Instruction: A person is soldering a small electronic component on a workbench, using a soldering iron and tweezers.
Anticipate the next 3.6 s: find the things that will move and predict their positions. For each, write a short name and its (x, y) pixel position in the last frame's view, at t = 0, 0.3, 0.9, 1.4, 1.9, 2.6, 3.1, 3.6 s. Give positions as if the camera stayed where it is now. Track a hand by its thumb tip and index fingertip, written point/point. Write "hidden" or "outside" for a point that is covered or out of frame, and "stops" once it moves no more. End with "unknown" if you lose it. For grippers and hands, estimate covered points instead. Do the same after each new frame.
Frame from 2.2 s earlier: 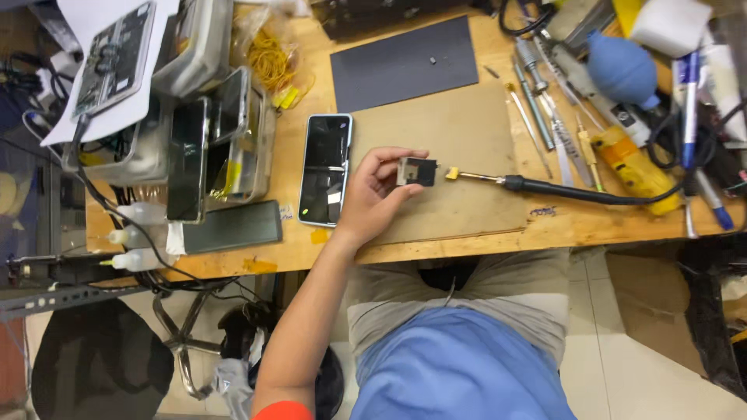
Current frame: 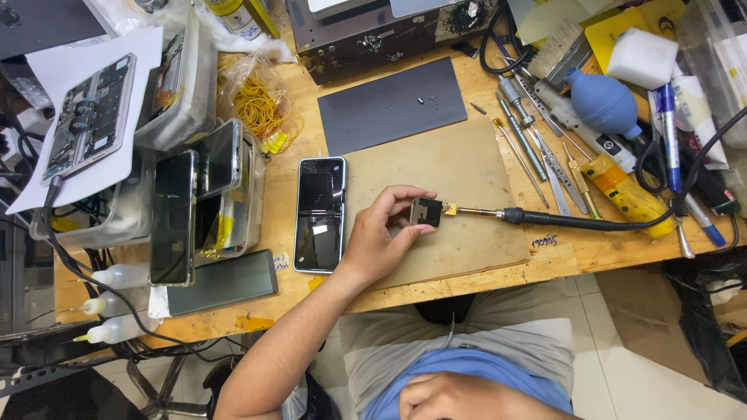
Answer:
small black and gray electronic component: (426, 212) (426, 212) (427, 212) (413, 201) (420, 218) (427, 222) (425, 222) (421, 215)
left hand: (432, 233)/(424, 204) (432, 233)/(424, 203) (433, 233)/(425, 202) (414, 214)/(408, 180) (420, 217)/(429, 187) (425, 222)/(435, 193) (423, 218)/(432, 196) (424, 234)/(415, 205)
right hand: outside outside outside (424, 357)/(425, 349) (439, 250)/(446, 239) (439, 251)/(444, 248) (440, 251)/(443, 248) (444, 251)/(461, 232)

